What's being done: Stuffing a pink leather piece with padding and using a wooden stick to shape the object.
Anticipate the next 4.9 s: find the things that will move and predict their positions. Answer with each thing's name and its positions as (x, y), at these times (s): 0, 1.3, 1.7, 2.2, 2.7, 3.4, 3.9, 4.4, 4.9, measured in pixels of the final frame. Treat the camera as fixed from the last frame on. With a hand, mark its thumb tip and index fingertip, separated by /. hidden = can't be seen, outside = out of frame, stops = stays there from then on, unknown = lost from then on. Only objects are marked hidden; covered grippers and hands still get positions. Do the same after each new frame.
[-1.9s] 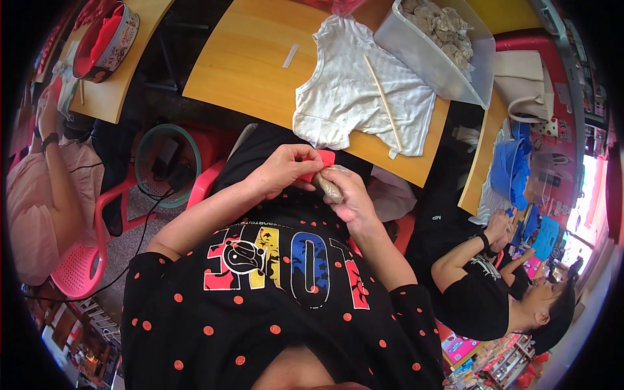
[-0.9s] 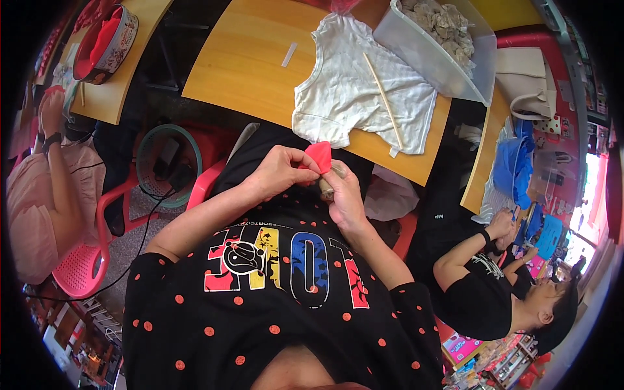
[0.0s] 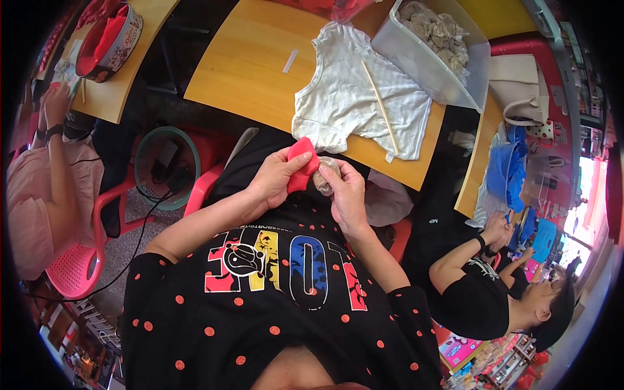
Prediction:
pink leather piece: (302, 163) (303, 155) (305, 152) (309, 148) (308, 147) (310, 147) (318, 149) (316, 133) (321, 129)
beige padding wad: (326, 175) (317, 173) (319, 171) (311, 175) (303, 171) (326, 158) (347, 146) stops
left hand: (308, 150)/(314, 155) (305, 148)/(313, 150) (311, 153)/(316, 153) (310, 165)/(311, 148) (307, 152)/(304, 143) (307, 151)/(321, 144) (320, 148)/(325, 141) (325, 138)/(329, 122) (317, 124)/(328, 122)
right hand: (325, 166)/(322, 161) (314, 164)/(317, 158) (315, 157)/(323, 143) (322, 161)/(320, 157) (320, 173)/(320, 156) (329, 166)/(329, 150) (342, 156)/(345, 133) (336, 149)/(346, 142) (338, 152)/(342, 137)

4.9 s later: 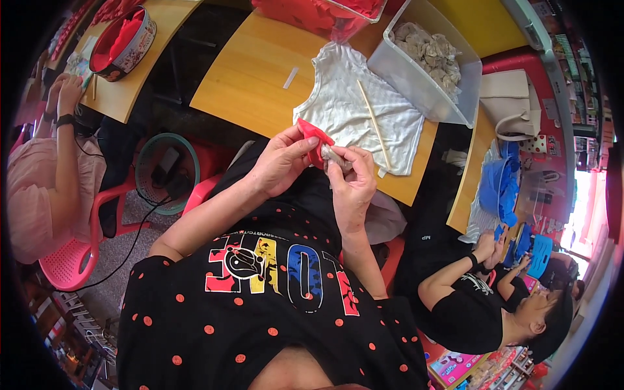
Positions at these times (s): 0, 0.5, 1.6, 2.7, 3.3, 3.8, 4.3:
pink leather piece: (315, 141) (318, 146) (313, 145) (306, 148) (301, 148) (304, 150) (305, 158)
beige padding wad: (336, 158) (334, 160) hidden (326, 153) (312, 155) (314, 157) (322, 149)
left hand: (312, 136)/(322, 135) (315, 144)/(326, 144) (309, 145)/(320, 142) (310, 155)/(314, 144) (299, 137)/(313, 142) (302, 144)/(314, 145) (304, 146)/(314, 148)
right hand: (331, 163)/(335, 149) (330, 158)/(339, 145) (325, 158)/(326, 150) (317, 152)/(319, 144) (311, 157)/(314, 153) (311, 163)/(314, 151) (322, 151)/(324, 145)

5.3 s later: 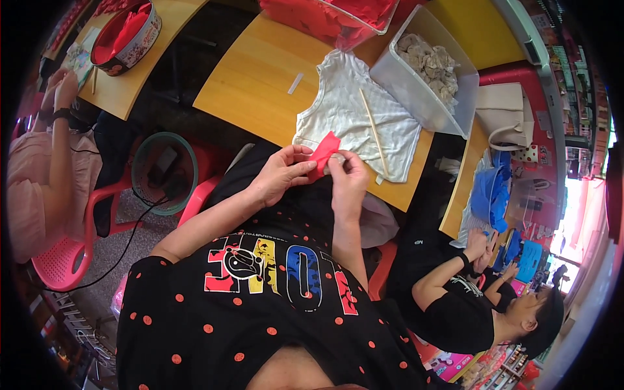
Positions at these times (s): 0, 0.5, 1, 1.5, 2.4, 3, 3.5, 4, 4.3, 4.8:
pink leather piece: (323, 156) (325, 162) (321, 150) (316, 159) (306, 166) (303, 195) (297, 196) (311, 157) (309, 126) (280, 115)
beige padding wad: (335, 160) (336, 163) (320, 167) hidden hidden hidden hidden (317, 159) (315, 127) (283, 115)
left hand: (310, 157)/(313, 151) (315, 151)/(326, 156) (313, 147)/(321, 148) (321, 170)/(324, 156) (311, 183)/(318, 163) (299, 199)/(310, 178) (294, 194)/(305, 175) (307, 162)/(307, 142) (282, 126)/(284, 99) (242, 120)/(245, 113)
right hand: (332, 157)/(333, 151) (333, 159)/(335, 155) (326, 165)/(328, 158) (324, 161)/(335, 156) (318, 175)/(320, 172) (309, 199)/(311, 189) (303, 200)/(304, 193) (313, 178)/(330, 158) (320, 145)/(331, 122) (294, 124)/(295, 116)

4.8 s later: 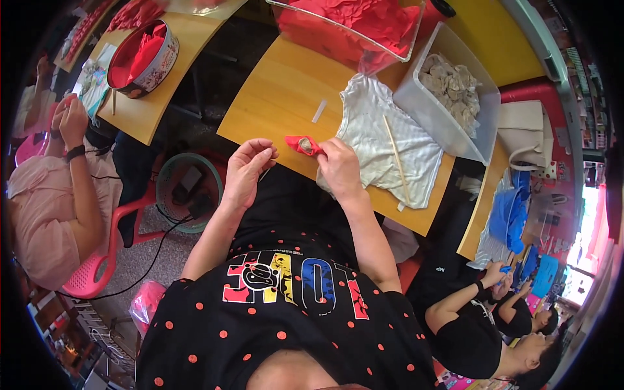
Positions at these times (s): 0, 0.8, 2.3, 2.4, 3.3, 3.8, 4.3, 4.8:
pink leather piece: (303, 145) (320, 170) (319, 173) (318, 172) (323, 151) (335, 148) (322, 179) (323, 187)
beige padding wad: (306, 145) (322, 166) hidden hidden (326, 146) hidden hidden hidden
left hand: (266, 152)/(268, 143) (299, 163)/(301, 159) (323, 177)/(328, 165) (322, 177)/(327, 165) (270, 153)/(283, 150) (281, 154)/(293, 153) (314, 162)/(321, 157) (324, 172)/(328, 171)
right hand: (317, 154)/(318, 147) (328, 180)/(332, 170) (317, 193)/(324, 175) (317, 192)/(324, 174) (333, 154)/(334, 147) (334, 153)/(336, 150) (330, 176)/(338, 165) (331, 179)/(331, 176)

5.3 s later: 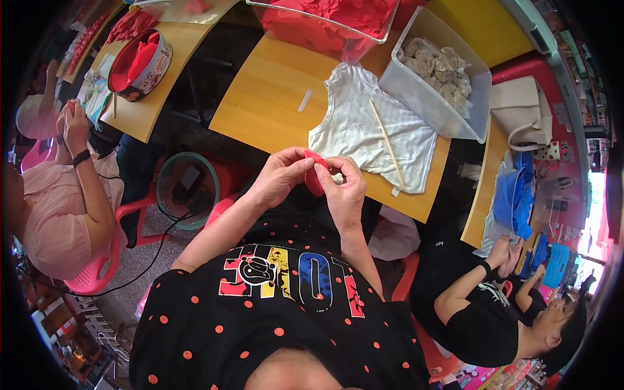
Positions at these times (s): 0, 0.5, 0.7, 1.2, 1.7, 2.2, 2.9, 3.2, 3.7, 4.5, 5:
pink leather piece: (315, 173) (312, 172) (316, 171) (318, 174) (317, 167) (315, 160) (319, 156) (314, 162) (307, 158) (320, 176) (312, 178)
left hand: (309, 158)/(316, 158) (307, 152)/(317, 160) (313, 164)/(318, 169) (315, 174)/(316, 171) (303, 160)/(303, 166) (309, 147)/(309, 143) (309, 141)/(315, 142) (307, 145)/(311, 145) (299, 139)/(305, 141) (302, 170)/(303, 163) (302, 175)/(301, 169)
right hand: (319, 166)/(325, 163) (326, 160)/(325, 158) (330, 163)/(328, 160) (330, 165)/(329, 160) (343, 160)/(331, 164) (322, 173)/(328, 157) (322, 170)/(332, 157) (318, 172)/(328, 165) (323, 169)/(329, 163) (321, 177)/(325, 169) (314, 182)/(317, 173)

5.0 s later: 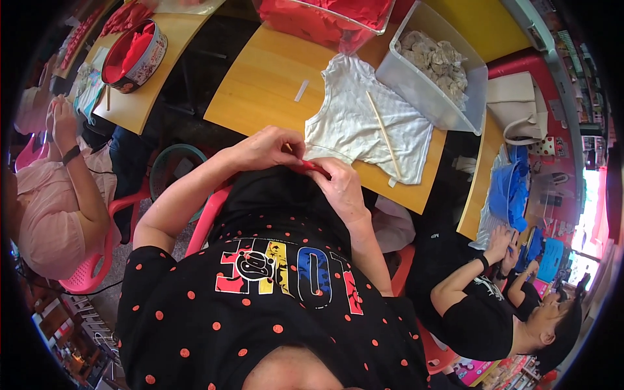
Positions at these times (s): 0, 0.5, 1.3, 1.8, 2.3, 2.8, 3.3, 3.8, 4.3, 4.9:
pink leather piece: (309, 168) (296, 95) (288, 131) (304, 152) (313, 155) (314, 156) (314, 156) (330, 162) (341, 169) (333, 181)
left hand: (300, 165)/(299, 159) (235, 130)/(238, 126) (279, 124)/(285, 121) (301, 139)/(304, 139) (306, 129)/(313, 137) (302, 126)/(311, 135) (310, 144)/(313, 141) (314, 150)/(316, 148) (325, 166)/(325, 166) (339, 163)/(351, 179)
right hand: (312, 172)/(314, 163) (305, 107)/(311, 95) (298, 134)/(298, 128) (311, 146)/(310, 141) (326, 161)/(322, 159) (319, 168)/(319, 165) (319, 176)/(327, 167) (343, 177)/(344, 170) (340, 176)/(343, 168) (339, 190)/(353, 156)

